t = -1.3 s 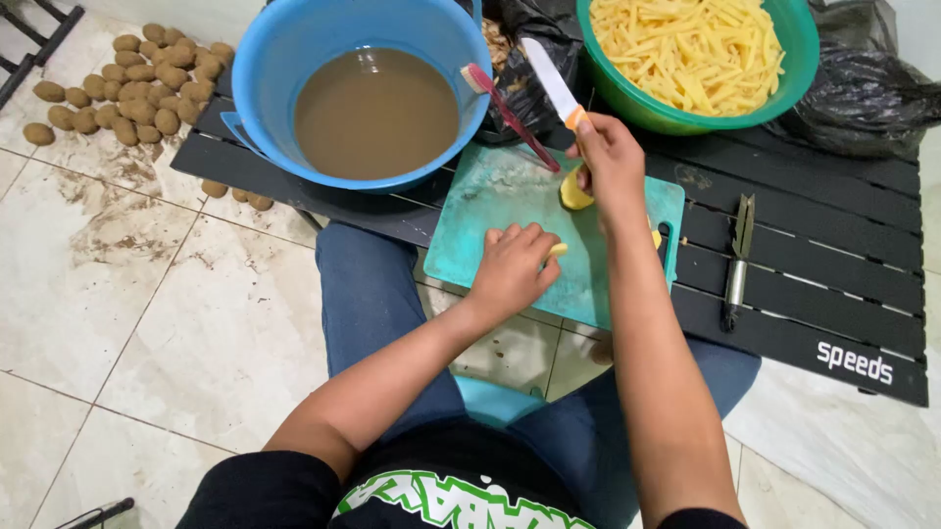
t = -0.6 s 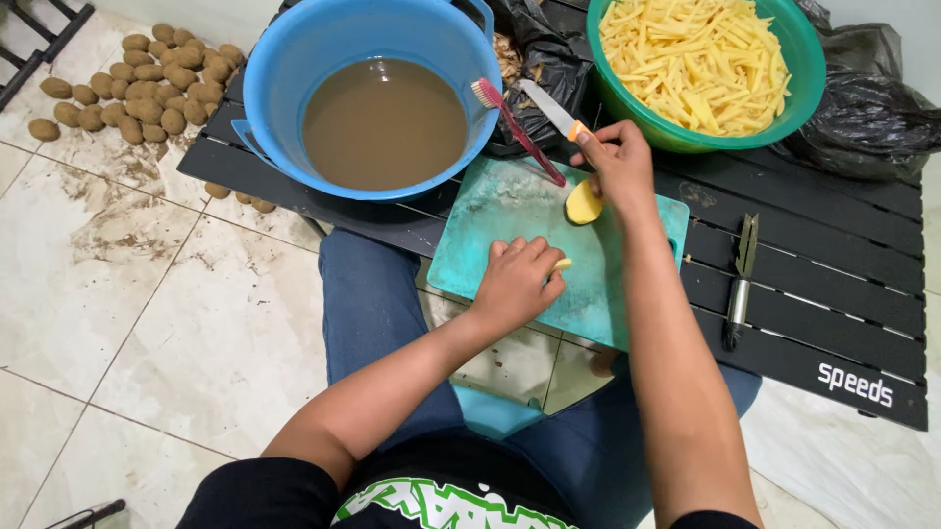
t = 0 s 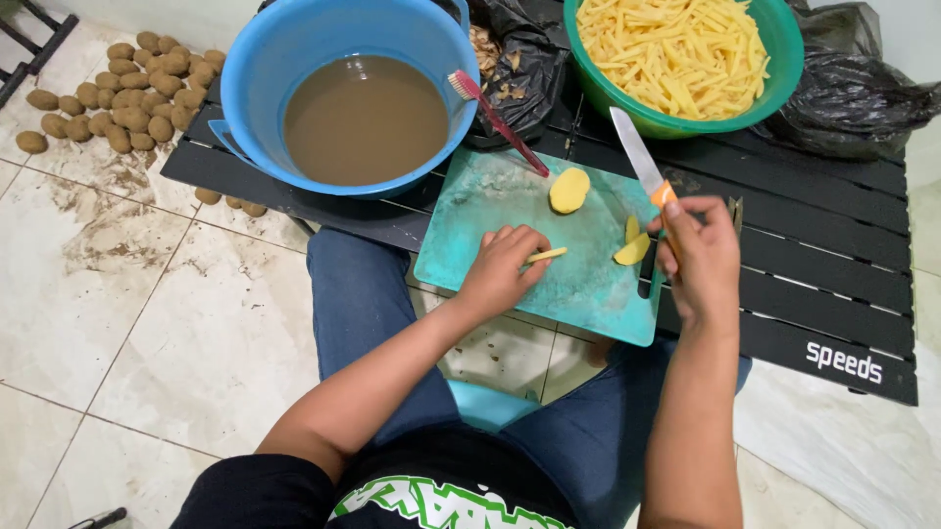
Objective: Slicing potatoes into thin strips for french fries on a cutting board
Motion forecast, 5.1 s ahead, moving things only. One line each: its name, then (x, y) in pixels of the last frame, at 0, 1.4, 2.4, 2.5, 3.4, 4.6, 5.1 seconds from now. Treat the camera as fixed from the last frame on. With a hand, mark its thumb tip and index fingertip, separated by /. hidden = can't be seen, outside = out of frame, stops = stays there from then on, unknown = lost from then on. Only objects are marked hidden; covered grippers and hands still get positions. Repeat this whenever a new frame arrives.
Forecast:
orange-handled knife: (656, 185) (571, 317) (565, 318) (564, 318) (595, 314) (642, 307) (654, 306)
left hand: (545, 265)/(548, 254) (542, 269)/(542, 254) (543, 268)/(540, 256) (544, 268)/(540, 255) (542, 268)/(539, 252) (578, 258)/(573, 255) unknown
right hand: (676, 208)/(684, 203) (577, 340)/(578, 324) (569, 339)/(568, 327) (568, 340)/(566, 328) (578, 339)/(593, 333) (641, 332)/(654, 321) (649, 332)/(662, 320)

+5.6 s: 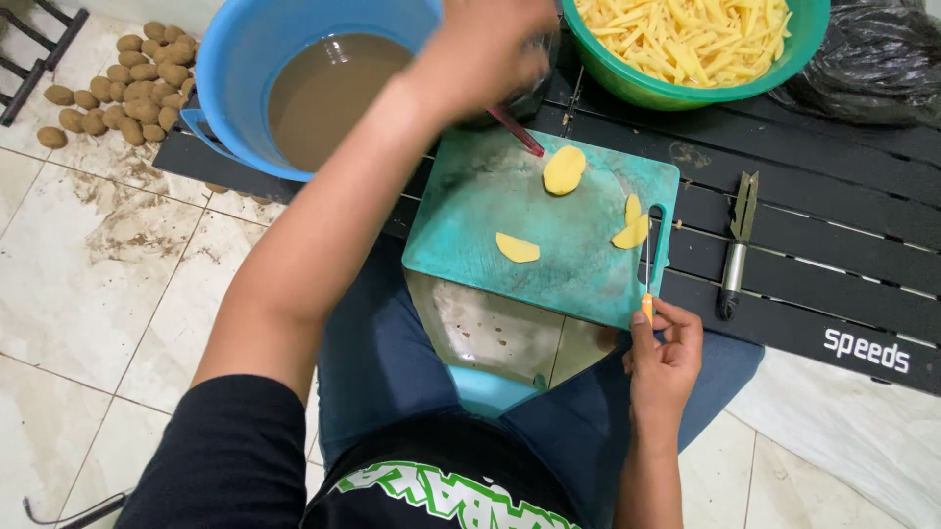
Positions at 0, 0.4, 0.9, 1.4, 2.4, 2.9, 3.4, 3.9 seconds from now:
orange-handled knife: (647, 289) (640, 289) (617, 288) (583, 286) (563, 274) (548, 287) (537, 299) (539, 296)
left hand: (546, 105)/(552, 83) (512, 264)/(523, 241) (515, 232)/(518, 210) (518, 243)/(528, 227) (518, 259)/(521, 235) (519, 251)/(521, 236) (518, 244)/(522, 237) (518, 240)/(523, 234)
right hand: (642, 316)/(657, 302) (637, 315)/(652, 302) (615, 316)/(628, 301) (582, 313)/(593, 298) (567, 296)/(569, 283) (552, 312)/(555, 297) (535, 323)/(543, 306) (540, 321)/(543, 310)

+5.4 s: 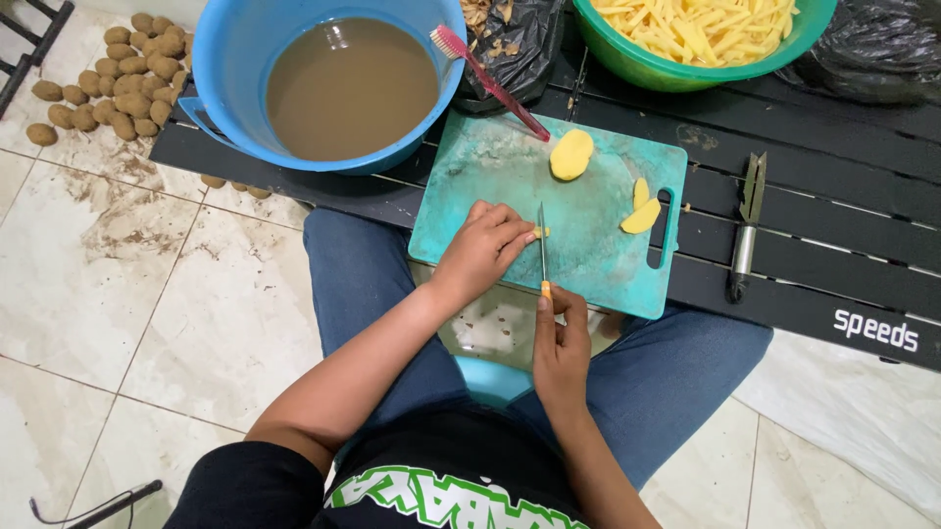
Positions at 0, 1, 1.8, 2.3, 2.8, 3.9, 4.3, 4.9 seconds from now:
orange-handled knife: (544, 278) (544, 267) (564, 276) (554, 275) (576, 272) (606, 284) (588, 289) (583, 295)
left hand: (531, 238)/(535, 233) (531, 237)/(533, 232) (531, 241)/(532, 235) (531, 245)/(533, 236) (528, 250)/(531, 235) (557, 239)/(551, 233) (560, 230)/(555, 222) (564, 256)/(559, 246)
right hand: (550, 303)/(544, 287) (547, 288)/(545, 277) (575, 295)/(569, 285) (561, 293)/(557, 283) (579, 296)/(578, 284) (597, 309)/(607, 294) (581, 318)/(595, 301) (577, 326)/(586, 307)

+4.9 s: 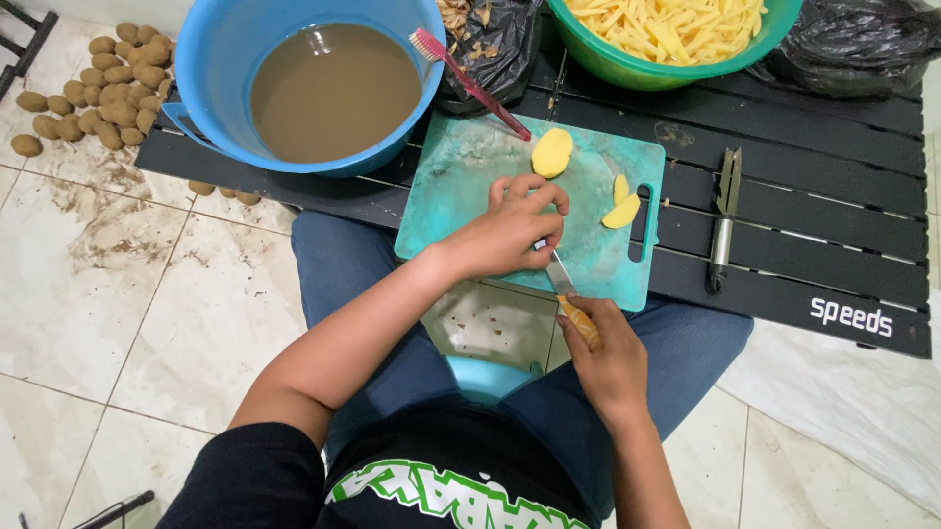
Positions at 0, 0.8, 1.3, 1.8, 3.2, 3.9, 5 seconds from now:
orange-handled knife: (565, 289) (568, 288) (578, 282) (594, 277) (578, 262) (548, 214) (549, 220)
half-moon potato slice: hidden (512, 232) (512, 232) (512, 232) (529, 224) stops
left hand: (545, 252)/(539, 242) (524, 69)/(529, 60) (452, 24)/(456, 15) unknown
right hand: (559, 320)/(568, 301) (570, 325)/(579, 305) (575, 320)/(587, 297) (590, 314)/(602, 293) (582, 281)/(581, 261) (563, 232)/(555, 214) (562, 239)/(556, 222)

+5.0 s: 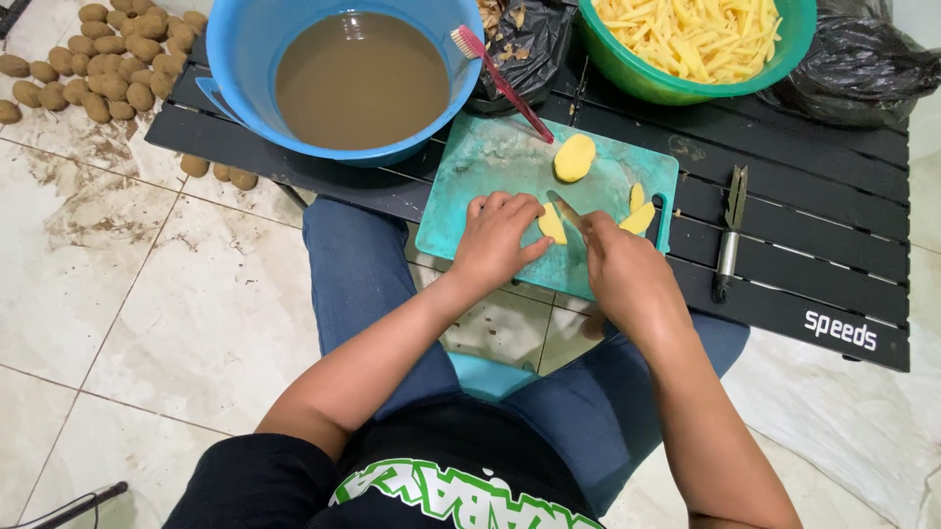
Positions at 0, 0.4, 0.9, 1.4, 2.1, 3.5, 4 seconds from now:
orange-handled knife: (578, 222) (571, 219) (589, 273) (577, 218) (591, 278) (597, 272) (568, 228)
right hand: (592, 242)/(583, 225) (589, 243)/(577, 228) (605, 305)/(595, 285) (594, 241)/(580, 226) (610, 308)/(602, 290) (614, 301)/(601, 280) (584, 254)/(573, 242)

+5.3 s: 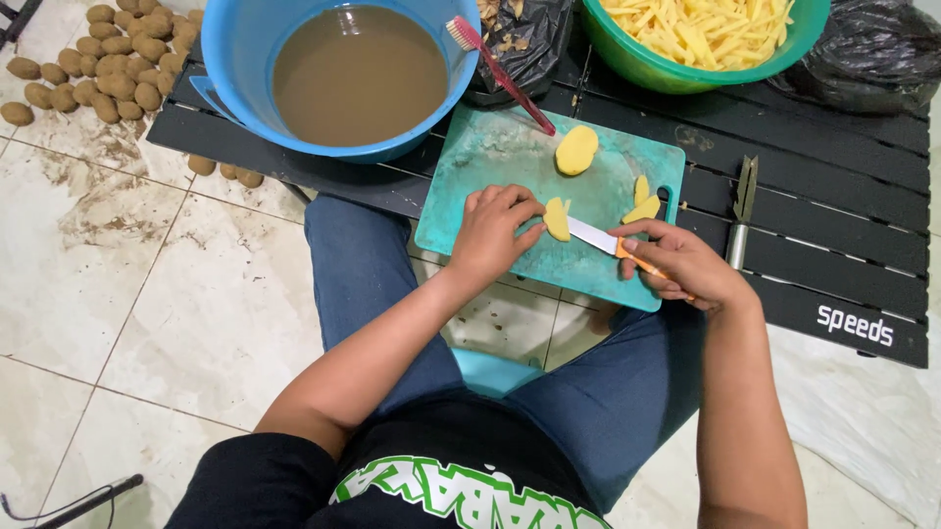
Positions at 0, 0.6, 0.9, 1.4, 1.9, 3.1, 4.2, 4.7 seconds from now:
orange-handled knife: (613, 244) (721, 131) (713, 135) (699, 141) (670, 221) (686, 225) (677, 232) (671, 236)
half-moon potato slice: (556, 219) (688, 65) (692, 15) (692, 15) (692, 15) hidden hidden hidden
left hand: (540, 230)/(542, 212) (527, 211)/(522, 186) (528, 212)/(523, 188) (544, 221)/(535, 208) (567, 216)/(559, 207) (684, 27)/(684, 21) (723, 18)/outside (661, 87)/(732, 32)
right hand: (634, 247)/(614, 236) (748, 139)/(737, 114) (716, 84)/(727, 51) (687, 168)/(705, 135) (661, 244)/(676, 218) (666, 254)/(683, 227) (662, 258)/(672, 234) (659, 262)/(669, 239)

